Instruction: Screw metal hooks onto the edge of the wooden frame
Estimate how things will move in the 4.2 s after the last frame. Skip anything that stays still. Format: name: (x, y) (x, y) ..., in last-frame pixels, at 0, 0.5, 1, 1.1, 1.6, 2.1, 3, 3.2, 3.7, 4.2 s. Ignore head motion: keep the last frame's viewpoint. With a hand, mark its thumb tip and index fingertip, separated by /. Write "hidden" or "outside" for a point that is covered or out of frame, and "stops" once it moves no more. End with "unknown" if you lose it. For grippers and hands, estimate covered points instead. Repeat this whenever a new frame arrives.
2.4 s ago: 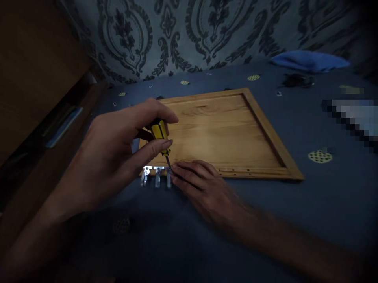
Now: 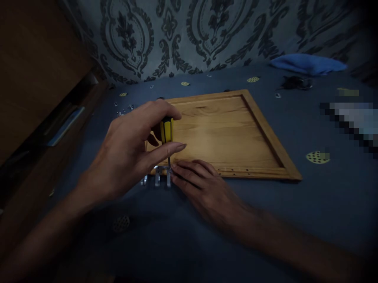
yellow and black screwdriver: (167, 137) (168, 137) (156, 128) (159, 131) (168, 136) (168, 138) (167, 142) (165, 140) (167, 143) (169, 141)
left hand: (182, 143)/(182, 123) (180, 142)/(179, 125) (165, 126)/(171, 100) (167, 130)/(176, 106) (174, 139)/(182, 124) (177, 143)/(182, 126) (172, 152)/(187, 132) (168, 148)/(185, 127) (171, 149)/(188, 135) (181, 148)/(188, 134)

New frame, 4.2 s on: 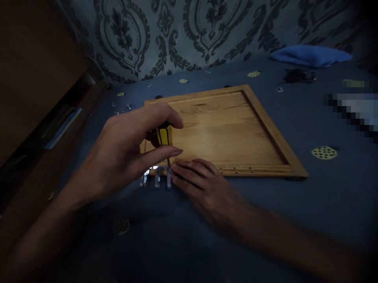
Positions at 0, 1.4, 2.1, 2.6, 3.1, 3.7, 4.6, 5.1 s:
yellow and black screwdriver: (166, 141) (156, 142) (156, 142) (156, 142) (156, 142) (151, 139) (148, 148) (150, 148)
left hand: (180, 148)/(187, 133) (174, 195)/(175, 156) (170, 188)/(174, 152) (170, 188)/(174, 153) (158, 158)/(159, 142) (146, 140)/(146, 140) (150, 139)/(146, 142) (150, 142)/(151, 145)

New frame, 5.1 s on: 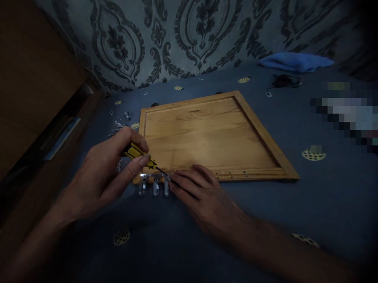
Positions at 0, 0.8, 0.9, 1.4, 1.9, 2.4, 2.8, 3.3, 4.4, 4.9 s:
yellow and black screwdriver: (146, 159) (153, 155) (151, 154) (153, 155) (154, 152) (155, 152) (155, 152) (156, 153) stops
left hand: (145, 154)/(147, 156) (171, 155)/(174, 134) (169, 154)/(168, 118) (164, 160)/(168, 125) (170, 158)/(154, 126) (170, 159)/(166, 139) (168, 158)/(167, 142) (169, 159)/(169, 141) (168, 158)/(168, 143) (171, 159)/(171, 142)

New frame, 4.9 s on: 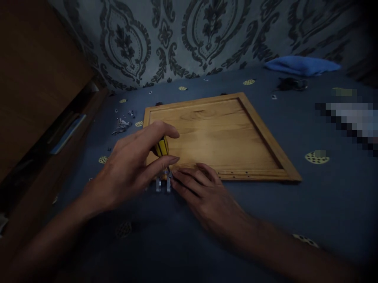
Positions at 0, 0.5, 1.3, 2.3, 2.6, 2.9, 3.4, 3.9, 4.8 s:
yellow and black screwdriver: (163, 150) (160, 147) (173, 152) (171, 145) (172, 147) (173, 149) (172, 152) (167, 147) (163, 149)
left hand: (175, 156)/(176, 139) (172, 154)/(174, 132) (187, 93)/(180, 139) (187, 84)/(178, 136) (186, 93)/(183, 137) (192, 97)/(186, 139) (190, 157)/(198, 153) (186, 144)/(186, 150) (181, 145)/(179, 148)

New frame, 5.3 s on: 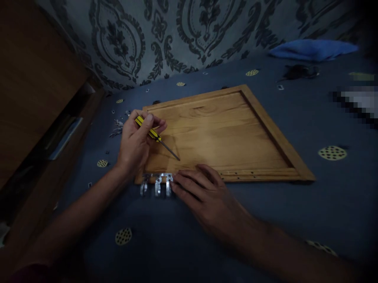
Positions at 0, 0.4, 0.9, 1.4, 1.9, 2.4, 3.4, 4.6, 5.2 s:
yellow and black screwdriver: (156, 136) (162, 136) (162, 136) (162, 136) (162, 136) (162, 136) (161, 135) (152, 144) (156, 145)
left hand: (155, 112)/(150, 121) (159, 148)/(161, 143) (163, 199)/(167, 164) (160, 196)/(167, 168) (169, 195)/(172, 161) (170, 197)/(168, 161) (161, 125)/(154, 126) (175, 139)/(147, 126) (169, 144)/(152, 130)

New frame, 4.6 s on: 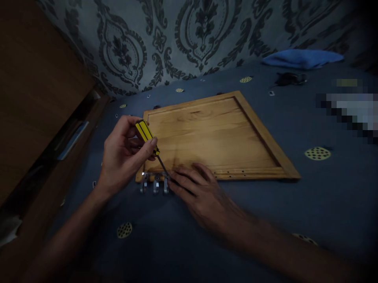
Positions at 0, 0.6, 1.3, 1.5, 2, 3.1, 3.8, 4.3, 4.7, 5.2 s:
yellow and black screwdriver: (151, 144) (154, 145) (155, 151) (153, 149) hidden (166, 154) (149, 152) (149, 153) (151, 155) (152, 157)
left hand: (170, 140)/(147, 128) (166, 144)/(151, 132) (170, 148)/(167, 143) (167, 135)/(168, 157) (174, 125)/(160, 157) (167, 150)/(160, 149) (155, 147)/(155, 133) (154, 146)/(154, 133) (154, 152)/(159, 138) (158, 155)/(160, 151)

